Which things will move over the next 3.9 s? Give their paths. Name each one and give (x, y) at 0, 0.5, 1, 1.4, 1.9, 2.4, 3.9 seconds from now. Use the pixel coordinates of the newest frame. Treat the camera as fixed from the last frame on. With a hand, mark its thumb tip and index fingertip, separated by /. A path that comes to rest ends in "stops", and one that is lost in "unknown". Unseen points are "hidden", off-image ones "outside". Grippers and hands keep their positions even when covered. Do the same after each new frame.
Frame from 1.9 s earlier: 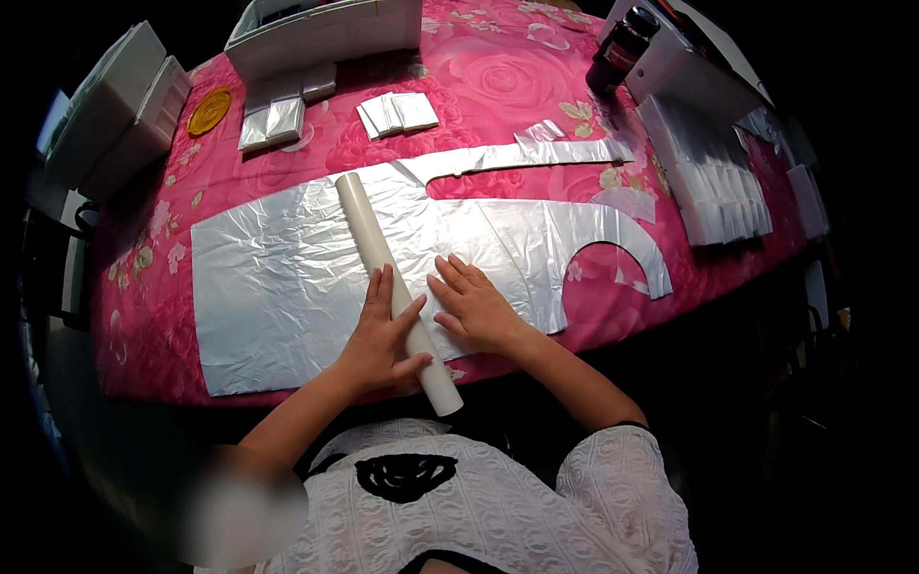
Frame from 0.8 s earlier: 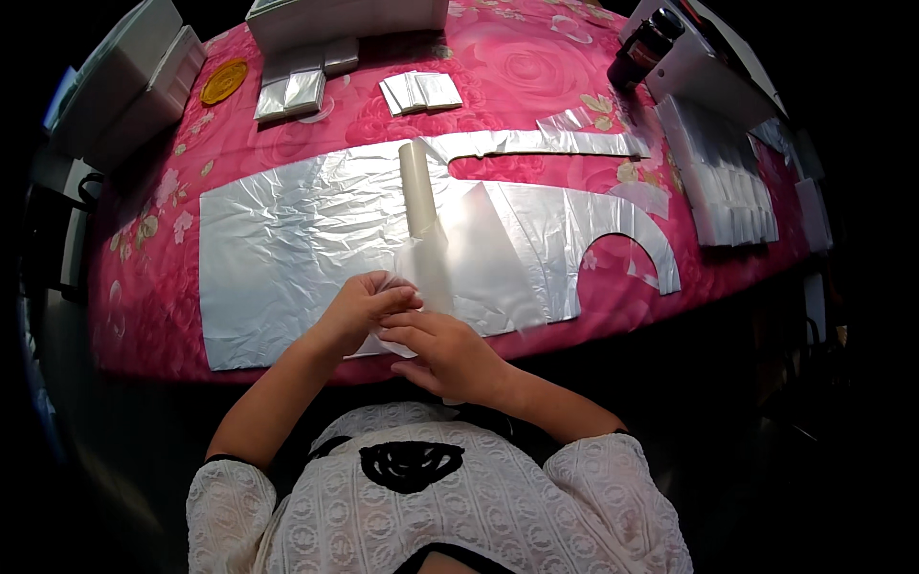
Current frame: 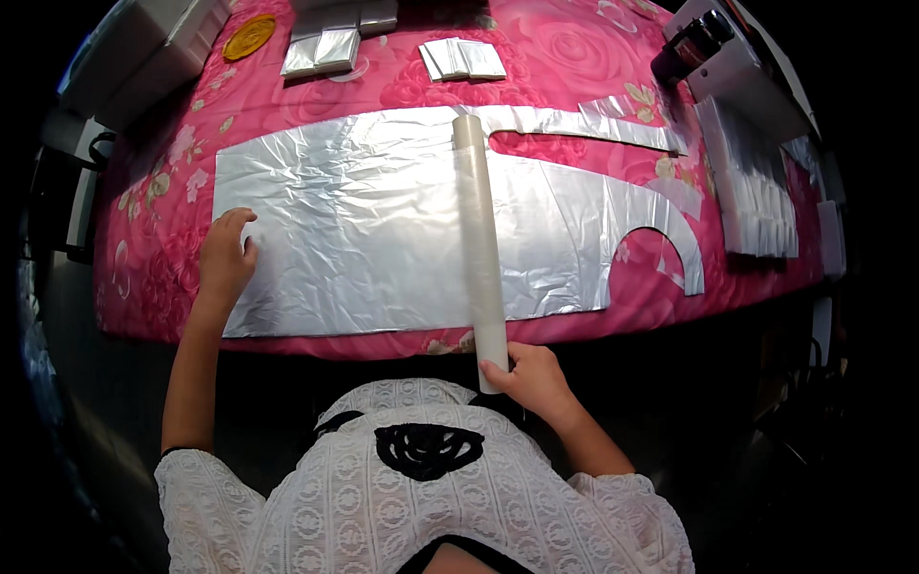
white plastic tube: (481, 251) (482, 253) (478, 248) (478, 248) (478, 248) (478, 248) (294, 269)
thin translucent plastic apron: (359, 230) (365, 228) (359, 226) (364, 226) (343, 221) (336, 232) (298, 235)
left hand: (255, 238)/(257, 221) (461, 271)/(462, 220) (466, 283)/(458, 224) (472, 301)/(459, 225) (443, 306)/(434, 240) (314, 253)/(289, 207) (251, 345)/(215, 311)
right hand: (483, 364)/(494, 358) (484, 362)/(496, 367) (489, 123)/(475, 146) (690, 97)/(669, 82) (258, 266)/(252, 181) (317, 169)/(319, 148) (289, 328)/(262, 300)

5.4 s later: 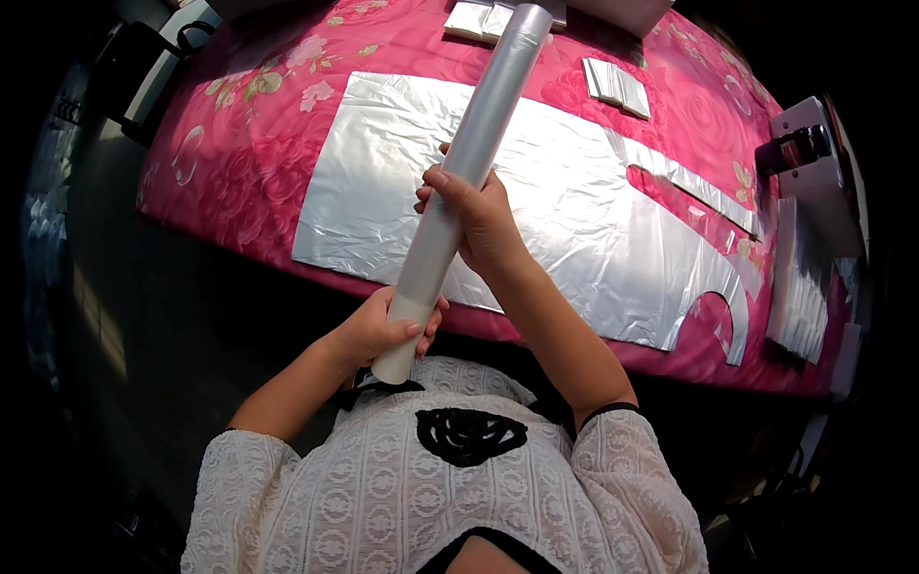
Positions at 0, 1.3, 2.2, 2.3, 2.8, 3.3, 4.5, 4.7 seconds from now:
white plastic tube: (458, 194) (446, 285) (499, 240) (501, 236) (528, 240) (533, 265) (539, 128) (539, 128)
thin translucent plastic apron: (477, 143) (486, 243) (535, 207) (534, 208) (531, 210) (520, 221) (515, 251) (518, 251)
left hand: (421, 327)/(444, 304) (406, 350)/(404, 342) (476, 310)/(499, 266) (484, 338)/(507, 280) (486, 358)/(516, 301) (488, 335)/(516, 307) (481, 309)/(511, 277) (493, 278)/(510, 240)
right hand: (435, 171)/(444, 148) (564, 163)/(563, 170) (577, 139)/(575, 140) (576, 140)/(576, 140) (560, 270)/(560, 231) (573, 293)/(566, 255) (525, 290)/(513, 261) (537, 271)/(525, 254)

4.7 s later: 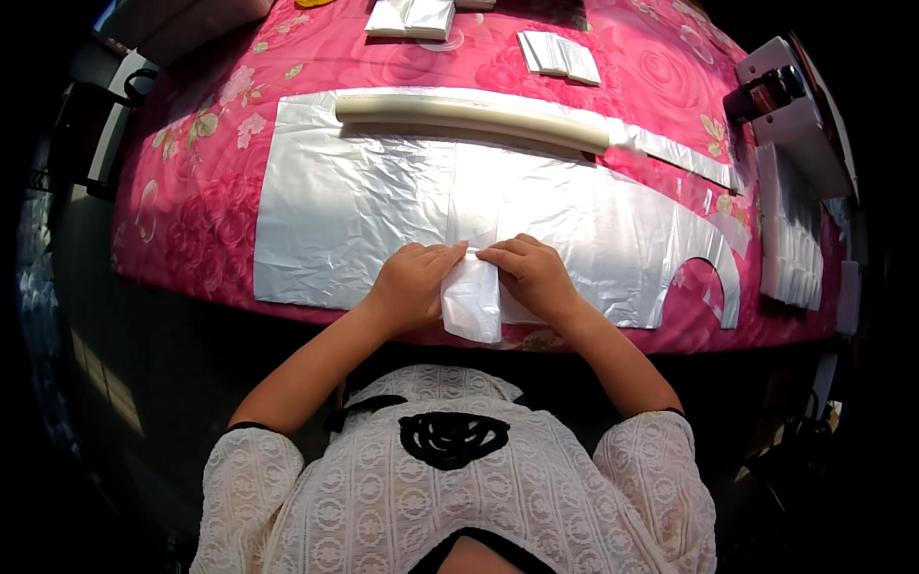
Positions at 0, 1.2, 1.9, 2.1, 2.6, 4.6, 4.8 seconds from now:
thin translucent plastic apron: (474, 251) (477, 207) (471, 239) (464, 224) (473, 231) (580, 70) (577, 73)
left hand: (453, 284)/(463, 242) (458, 255)/(459, 244) (457, 266)/(455, 231) (453, 242)/(432, 204) (485, 272)/(476, 207) (467, 88)/(465, 71) (507, 66)/(491, 59)
right hand: (499, 268)/(482, 254) (508, 229)/(487, 199) (489, 242)/(488, 245) (483, 230)/(492, 243) (483, 228)/(493, 245) (589, 80)/(597, 83) (579, 80)/(597, 78)

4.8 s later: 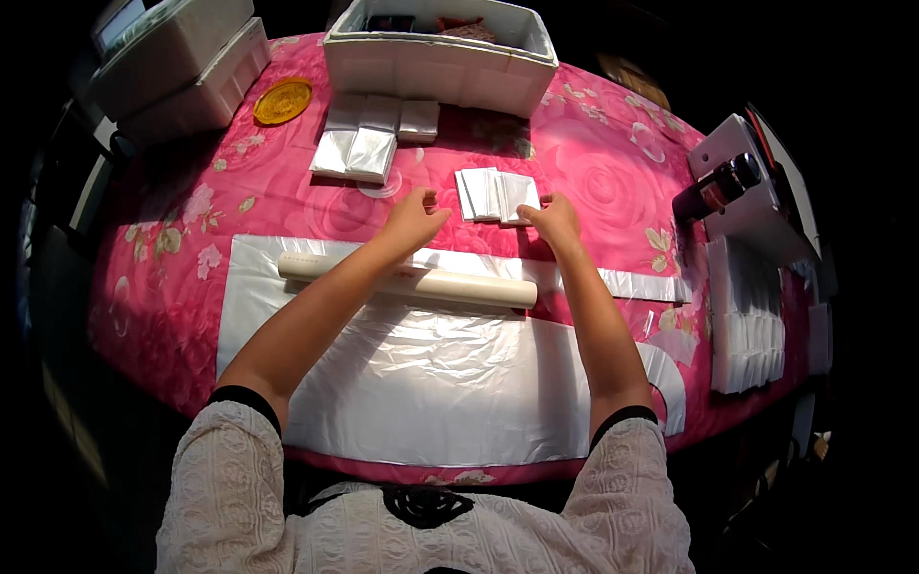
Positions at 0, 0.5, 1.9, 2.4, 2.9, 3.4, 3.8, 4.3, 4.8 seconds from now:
white plastic tube: (408, 281) (408, 281) (408, 281) (408, 281) (403, 284) (437, 373) (474, 387) (485, 395) (488, 398)
bunch of folded plastic aprons: (494, 195) (488, 185) (424, 161) (413, 156) stops
left hand: (446, 206)/(433, 195) (482, 204)/(474, 187) (392, 374)/(383, 338) (393, 374)/(387, 340) (387, 365)/(384, 336) (437, 406)/(423, 349) (475, 424)/(482, 367) (481, 434)/(493, 378) (484, 433)/(499, 380)
right hand: (521, 209)/(540, 201) (480, 214)/(494, 188) (418, 180)/(435, 178) (407, 186)/(457, 142) (446, 306)/(451, 263) (482, 366)/(494, 329) (606, 304)/(616, 294) (622, 319)/(636, 296) (511, 418)/(523, 378)

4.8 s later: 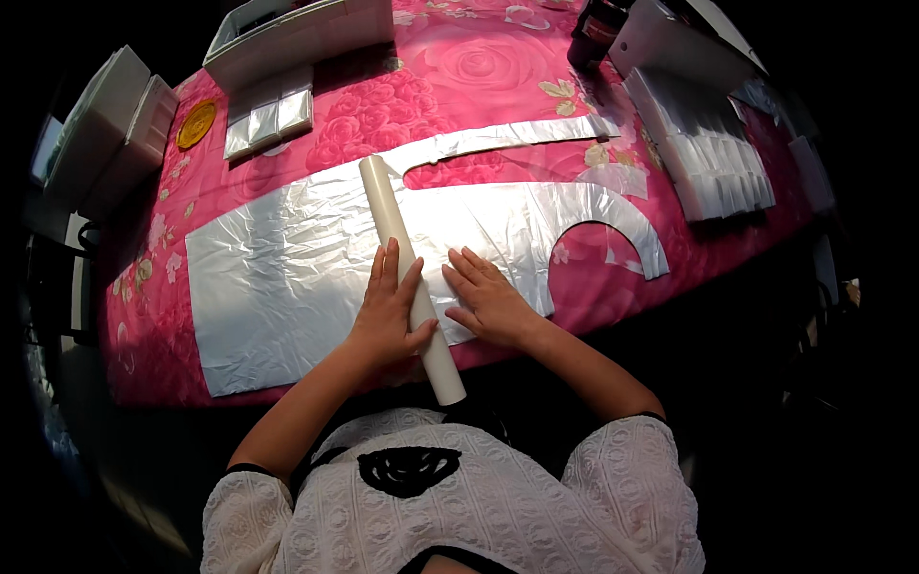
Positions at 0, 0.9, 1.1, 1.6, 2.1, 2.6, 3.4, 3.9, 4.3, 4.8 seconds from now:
white plastic tube: (412, 280) hidden hidden (410, 285) (411, 286) (416, 288) (414, 288) (414, 288) (414, 288) (342, 317)
thin translucent plastic apron: (424, 251) (428, 254) (429, 255) (419, 262) (324, 287) (308, 288) (307, 285) (304, 280) (293, 291) (263, 302)
right hand: (455, 300)/(453, 257) (629, 222)/(637, 212) (628, 222)/(633, 220) (478, 285)/(486, 271) (437, 376)/(462, 346) (432, 392)/(453, 389) (403, 166)/(401, 174) (220, 307)/(233, 264) (336, 313)/(314, 264) (332, 383)/(302, 347)

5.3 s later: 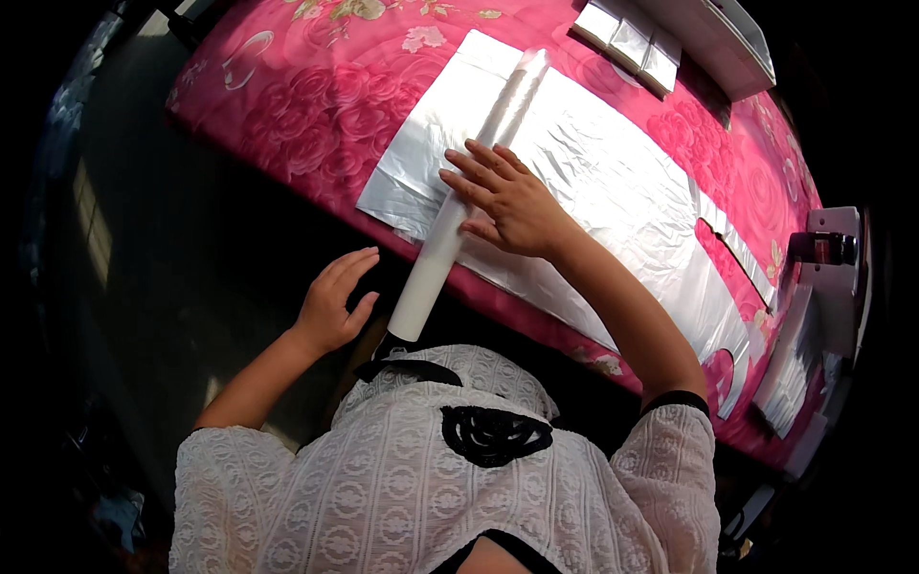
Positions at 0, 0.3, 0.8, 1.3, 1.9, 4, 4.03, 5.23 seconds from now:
white plastic tube: (461, 205) (403, 184) (481, 164) (523, 186) (546, 221) (569, 251) (569, 251) (620, 177)
thin translucent plastic apron: (481, 158) (433, 120) (510, 110) (551, 140) (579, 178) (615, 233) (615, 234) (594, 247)
left hand: (373, 297)/(376, 258) (388, 274)/(371, 250) (439, 297)/(441, 269) (493, 314)/(486, 286) (484, 332)/(519, 335) (545, 350)/(584, 299) (544, 352)/(583, 297) (542, 344)/(574, 322)
right hand: (459, 224)/(445, 171) (366, 161)/(369, 117) (484, 111)/(471, 116) (520, 238)/(529, 238) (522, 293)/(505, 264) (667, 175)/(665, 172) (670, 173)/(669, 170) (650, 206)/(651, 174)

